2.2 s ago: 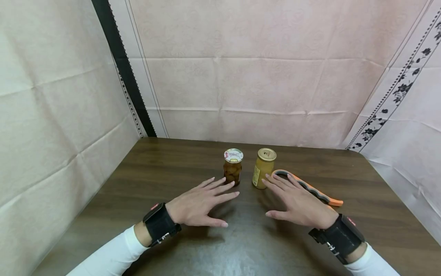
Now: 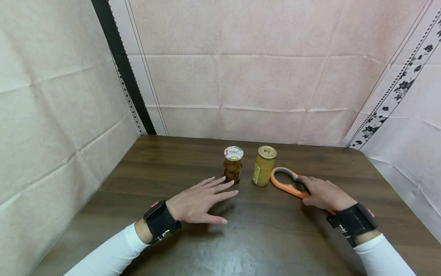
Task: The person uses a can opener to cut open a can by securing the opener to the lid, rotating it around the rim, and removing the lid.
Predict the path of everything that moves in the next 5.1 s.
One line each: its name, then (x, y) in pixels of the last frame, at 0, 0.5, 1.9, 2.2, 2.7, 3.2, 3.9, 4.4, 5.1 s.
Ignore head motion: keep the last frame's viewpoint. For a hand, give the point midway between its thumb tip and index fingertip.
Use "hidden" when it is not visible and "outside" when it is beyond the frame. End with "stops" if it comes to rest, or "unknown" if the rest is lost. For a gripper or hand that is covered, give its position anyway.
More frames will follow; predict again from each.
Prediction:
orange and gray jar opener: (302, 186) (302, 187) (302, 183) (302, 182) (303, 178) (305, 171) (307, 162) (308, 160) (301, 159)
right hand: (297, 189) (301, 190) (307, 193) (308, 191) (306, 189) (309, 180) (311, 173) (312, 170) (308, 167)

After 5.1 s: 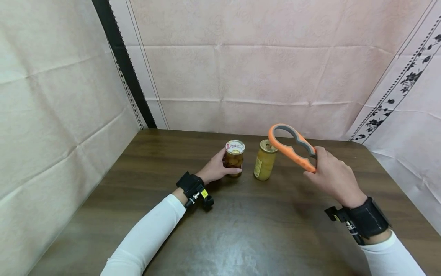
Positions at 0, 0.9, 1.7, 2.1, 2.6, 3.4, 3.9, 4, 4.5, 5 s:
orange and gray jar opener: (305, 154) (295, 160) (290, 165) (287, 167) (280, 173) (271, 183) (269, 185) (269, 185) (268, 187) (267, 191)
small brown jar with white patterned lid: (234, 159) (235, 161) (234, 170) (238, 176) (241, 184) (248, 190) (249, 192) (249, 192) (250, 194) (253, 197)
left hand: (236, 157) (239, 161) (239, 170) (244, 178) (247, 184) (255, 193) (256, 196) (257, 195) (258, 197) (263, 202)
right hand: (311, 161) (301, 167) (295, 171) (294, 173) (287, 179) (276, 188) (274, 190) (274, 190) (273, 191) (271, 192)

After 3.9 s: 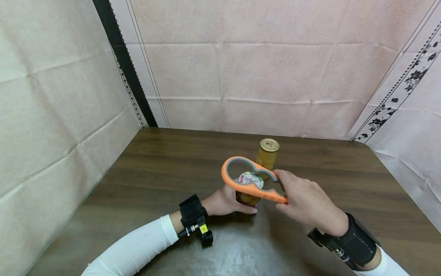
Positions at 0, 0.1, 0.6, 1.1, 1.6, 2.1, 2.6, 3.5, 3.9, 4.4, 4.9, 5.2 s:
left hand: (256, 195) (256, 195) (258, 197) (262, 201) stops
right hand: (274, 190) (273, 190) (272, 191) (270, 191) (268, 190) (267, 187) (260, 186) (255, 181) (254, 181) (255, 182) (254, 181) (261, 188)

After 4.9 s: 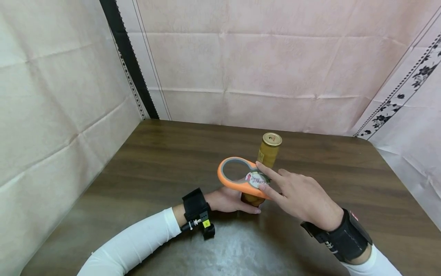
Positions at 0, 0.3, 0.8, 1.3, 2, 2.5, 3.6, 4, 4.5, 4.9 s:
right hand: (256, 175) (263, 182) (278, 188) (282, 189) (278, 190) (275, 193) (273, 192) (273, 191) (276, 189) (276, 186)

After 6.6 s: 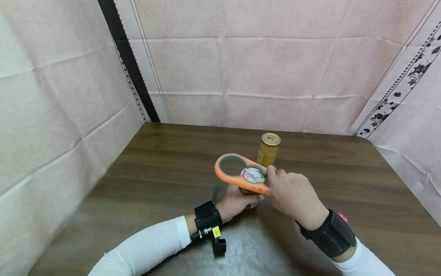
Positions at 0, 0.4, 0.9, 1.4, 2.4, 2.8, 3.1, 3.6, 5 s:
right hand: (276, 182) (276, 180) (275, 177) (273, 174) stops

